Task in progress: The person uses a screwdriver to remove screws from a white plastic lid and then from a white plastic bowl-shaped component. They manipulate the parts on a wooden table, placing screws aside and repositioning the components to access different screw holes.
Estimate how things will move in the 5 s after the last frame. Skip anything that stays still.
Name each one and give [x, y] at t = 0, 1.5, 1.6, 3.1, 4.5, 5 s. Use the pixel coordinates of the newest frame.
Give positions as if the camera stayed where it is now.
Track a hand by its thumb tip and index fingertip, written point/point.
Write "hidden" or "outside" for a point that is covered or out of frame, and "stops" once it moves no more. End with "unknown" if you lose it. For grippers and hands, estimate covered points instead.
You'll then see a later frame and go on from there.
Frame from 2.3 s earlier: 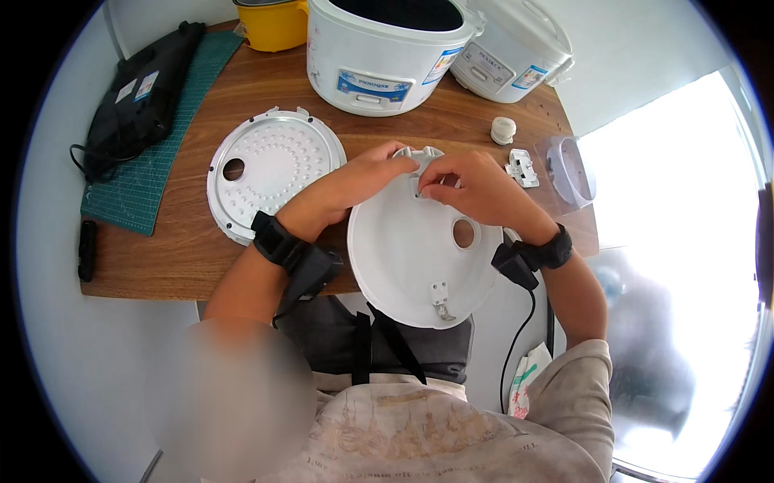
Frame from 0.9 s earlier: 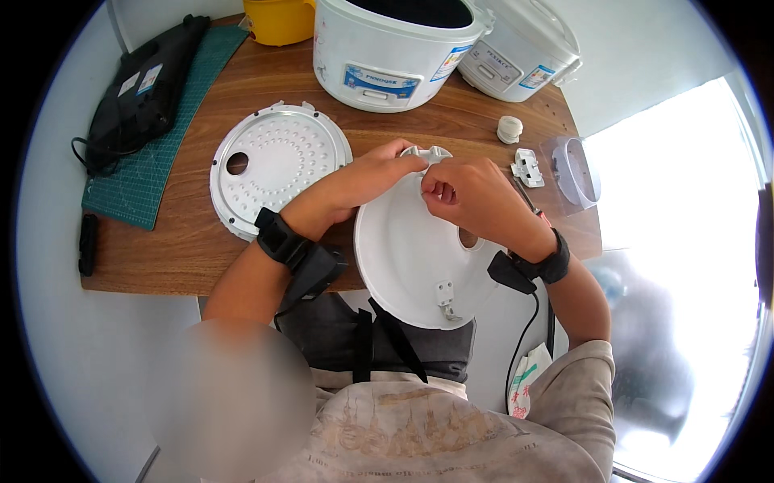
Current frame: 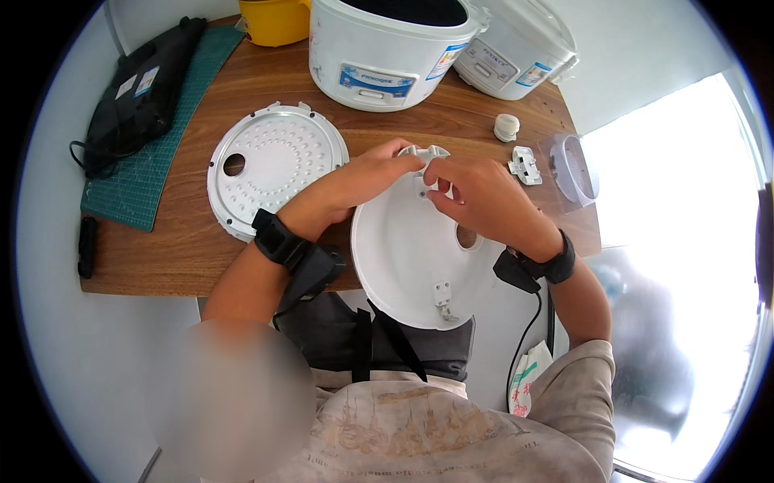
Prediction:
gray and white screwdriver: hidden [510, 229] [509, 229] [511, 190] [490, 259] [519, 199]
left hand: [423, 160]/[421, 163] [416, 195]/[414, 156] [415, 195]/[414, 156] [412, 146]/[427, 161] stops
right hand: [437, 196]/[438, 187] [503, 235]/[510, 220] [503, 235]/[510, 221] [528, 201]/[525, 176] [498, 277]/[510, 260] [535, 213]/[531, 189]

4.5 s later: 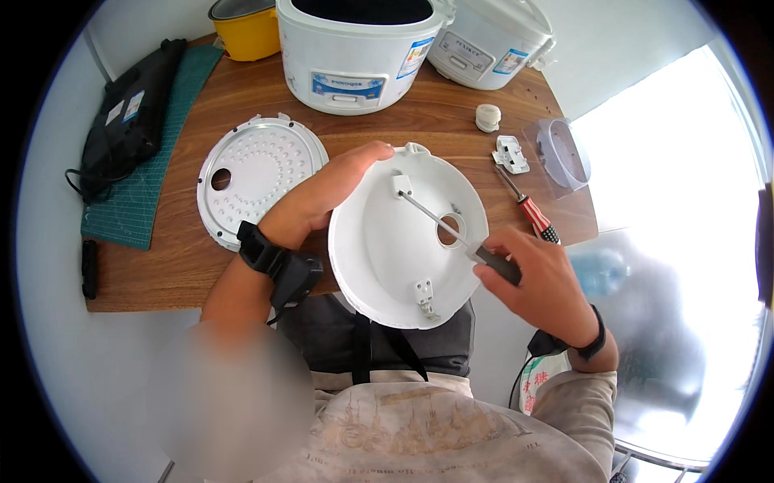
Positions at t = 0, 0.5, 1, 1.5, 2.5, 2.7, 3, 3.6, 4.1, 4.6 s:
gray and white screwdriver: [475, 251] [500, 189] [497, 175] [494, 185] [500, 210] [502, 209] [497, 199] [495, 202] [497, 201] [492, 209]
right hand: [485, 269]/[496, 251] [519, 202]/[512, 177] [516, 187]/[507, 163] [516, 198]/[506, 176] [511, 228]/[509, 200] [516, 228]/[509, 198] [513, 218]/[502, 188] [513, 221]/[501, 187] [514, 221]/[504, 188] [517, 227]/[502, 193]

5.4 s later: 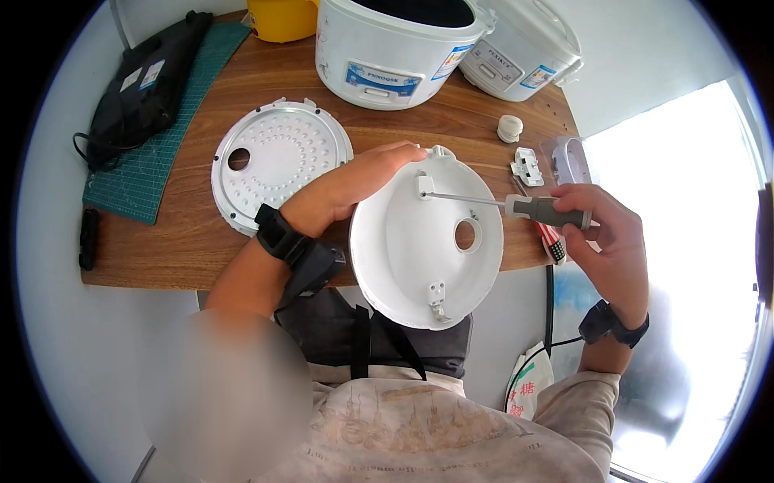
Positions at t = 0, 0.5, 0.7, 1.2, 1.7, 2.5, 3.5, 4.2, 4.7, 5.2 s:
gray and white screwdriver: [515, 206] [492, 215] [487, 207] [486, 185] [475, 180] [472, 166] [541, 154] [514, 193] [509, 195] [518, 187]
left hand: [423, 150]/[430, 167] [426, 158]/[432, 170] [428, 161]/[432, 171] [422, 185]/[420, 165] [421, 188]/[421, 168] [420, 188]/[420, 168] [420, 185]/[420, 167] [426, 192]/[415, 156] [423, 192]/[413, 155] [419, 145]/[419, 144]
right hand: [568, 233]/[559, 206] [546, 249]/[534, 226] [536, 228]/[527, 206] [532, 198]/[507, 161] [530, 193]/[502, 149] [507, 171]/[482, 126] [572, 161]/[584, 165] [497, 204]/[509, 185] [492, 202]/[503, 186] [499, 192]/[512, 178]

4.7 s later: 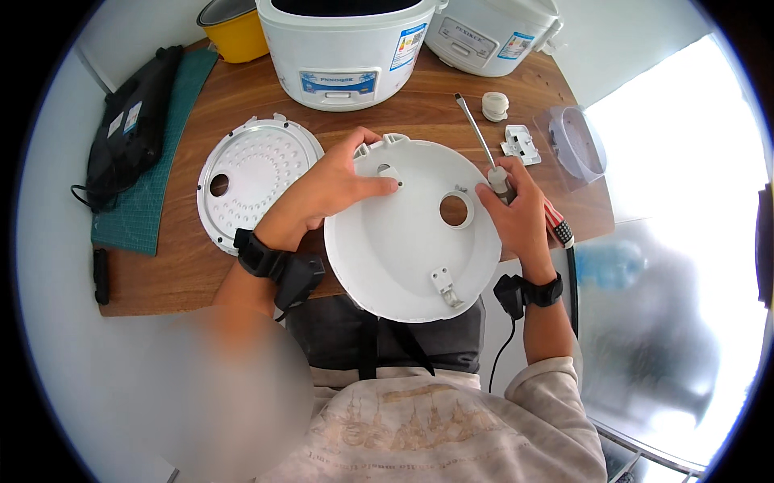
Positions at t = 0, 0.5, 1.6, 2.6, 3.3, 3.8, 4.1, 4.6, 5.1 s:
white plastic bowl-shaped cooker lid: [414, 229] [421, 223] [436, 222] [427, 216] stops
gray and white screwdriver: [497, 178] [506, 167] [519, 162] [492, 148] [498, 186] [467, 169] [461, 161] [455, 158] [453, 180]
left hand: [400, 188]/[388, 151] [386, 141]/[392, 139] [396, 147]/[409, 142] [397, 169]/[385, 140] [388, 173]/[395, 129] stops
right hand: [480, 187]/[490, 169] [486, 175]/[499, 158] [501, 172]/[511, 153] [478, 161]/[486, 143] [513, 196]/[492, 172] [485, 166]/[486, 165] [474, 157]/[475, 154] [479, 158]/[471, 155] [477, 184]/[480, 188]

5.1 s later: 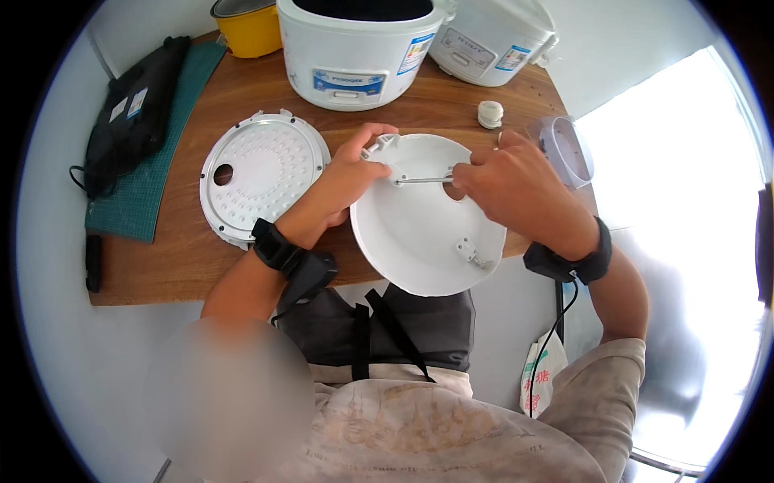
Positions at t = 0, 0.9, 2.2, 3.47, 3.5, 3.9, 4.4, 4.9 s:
gray and white screwdriver: [451, 180] [454, 181] [443, 171] [426, 201] [426, 200] [426, 197] [426, 192] [461, 120]
left hand: [390, 170]/[398, 134] [392, 170]/[400, 134] [391, 173]/[397, 137] [376, 212]/[362, 166] stops
right hand: [474, 185]/[477, 188] [463, 191]/[461, 190] [440, 179]/[447, 172] [463, 199]/[448, 197] [462, 199]/[448, 197] [461, 192]/[452, 192] [454, 183]/[451, 186] [441, 176]/[440, 179]

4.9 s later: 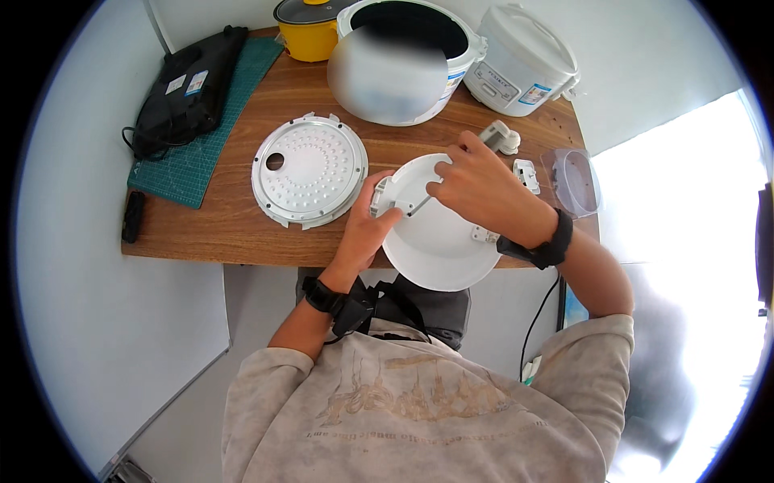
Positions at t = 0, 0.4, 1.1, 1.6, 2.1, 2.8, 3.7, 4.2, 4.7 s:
white plastic bowl-shaped cooker lid: [440, 223] [443, 229] [442, 222] [437, 212] [424, 217] stops
gray and white screwdriver: [478, 149] [462, 138] [440, 245] [474, 266] [537, 209] [541, 190] [508, 134] [478, 141] [470, 141]
left hand: [400, 212]/[396, 175] [398, 213]/[394, 177] [397, 214]/[392, 177] [392, 198]/[386, 161] [380, 193]/[379, 172] [381, 193]/[379, 171] [394, 173]/[395, 158] [406, 167]/[406, 154] [405, 165]/[406, 155]
right hand: [454, 192]/[454, 194] [446, 195]/[458, 202] [443, 252]/[444, 251] [467, 232]/[460, 228] [550, 191]/[556, 174] [524, 189]/[505, 175] [509, 121]/[509, 123] [467, 132]/[487, 114] [462, 125]/[488, 111]

